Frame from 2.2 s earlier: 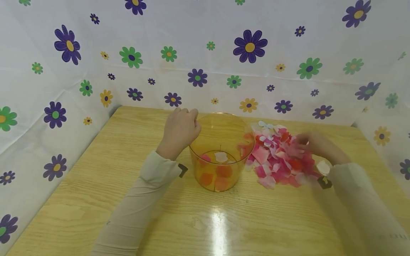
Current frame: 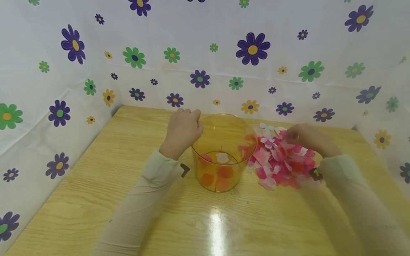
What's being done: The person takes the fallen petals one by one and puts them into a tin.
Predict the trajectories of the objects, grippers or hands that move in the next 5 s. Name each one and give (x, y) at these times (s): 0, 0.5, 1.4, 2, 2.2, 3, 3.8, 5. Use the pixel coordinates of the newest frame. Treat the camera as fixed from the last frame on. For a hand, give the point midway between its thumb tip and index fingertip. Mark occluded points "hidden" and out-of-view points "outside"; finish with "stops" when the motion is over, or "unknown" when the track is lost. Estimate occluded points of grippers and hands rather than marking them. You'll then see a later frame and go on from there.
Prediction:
pale pink petal: (290, 142) (273, 123) (222, 156) stops
light pink petal: hidden hidden hidden hidden hidden (309, 149) (292, 135) (211, 183)
right hand: (274, 139) (262, 124) (270, 131) (303, 146) (303, 149) (294, 150) (276, 134) (260, 125)

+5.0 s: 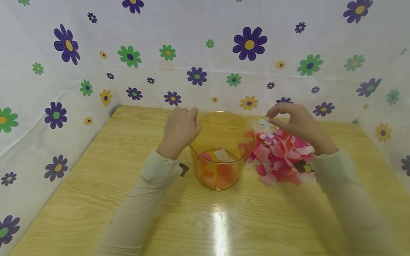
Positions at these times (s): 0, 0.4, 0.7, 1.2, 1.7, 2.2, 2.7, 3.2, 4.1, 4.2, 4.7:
bright pink petal: hidden hidden hidden hidden (299, 141) (286, 121) (238, 145) (226, 176) stops
right hand: (258, 122) (281, 133) (286, 140) (288, 140) (282, 143) (273, 120) (230, 133) (263, 125) (274, 145) (275, 145) (276, 133)

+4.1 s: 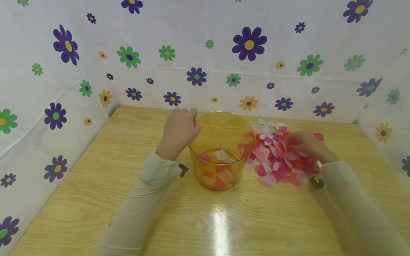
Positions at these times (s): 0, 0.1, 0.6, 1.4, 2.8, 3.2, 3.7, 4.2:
red petal: (293, 141) (295, 141) (291, 133) (235, 150) (227, 178) stops
magenta petal: hidden hidden hidden hidden (292, 141) (291, 141) (295, 140) (285, 133)
right hand: (274, 145) (275, 145) (276, 133) (227, 138) (277, 139) (276, 141) (281, 138) (273, 134)

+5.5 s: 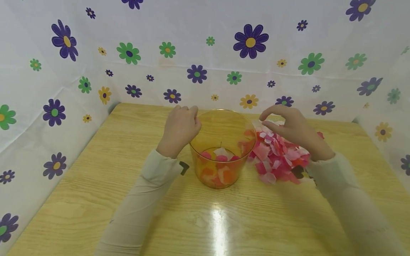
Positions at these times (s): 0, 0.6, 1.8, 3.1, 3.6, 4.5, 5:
coral pink petal: hidden hidden (305, 139) (224, 176) stops
white flower-shaped petal: hidden hidden hidden hidden (300, 145) (296, 141) (289, 124)
right hand: (253, 123) (282, 137) (286, 141) (247, 130) (287, 133) (280, 143) (274, 130)

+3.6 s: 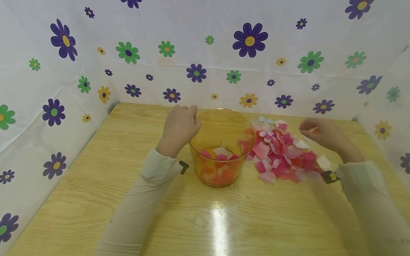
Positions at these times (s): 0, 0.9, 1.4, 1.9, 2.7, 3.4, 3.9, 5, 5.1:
white flower-shaped petal: (300, 144) (296, 140) (288, 123) (235, 125) (228, 151) stops
right hand: (287, 131) (280, 142) (274, 129) (229, 131) (266, 126) (271, 137) (272, 134) (276, 123) (276, 121)

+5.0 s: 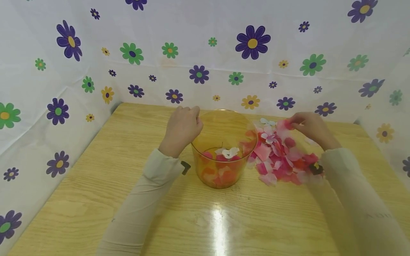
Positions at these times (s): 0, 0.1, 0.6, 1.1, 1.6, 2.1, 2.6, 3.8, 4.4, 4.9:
red petal: (288, 124) (290, 121) (287, 131) (284, 123) (245, 127) (221, 158) stops
left hand: (191, 121) (191, 121) (191, 121) (191, 120) (191, 121) (191, 121) (191, 121) (188, 123) (184, 128) (185, 129)
right hand: (277, 125) (278, 123) (272, 130) (269, 122) (236, 127) (242, 132) (276, 145) (274, 140) stops

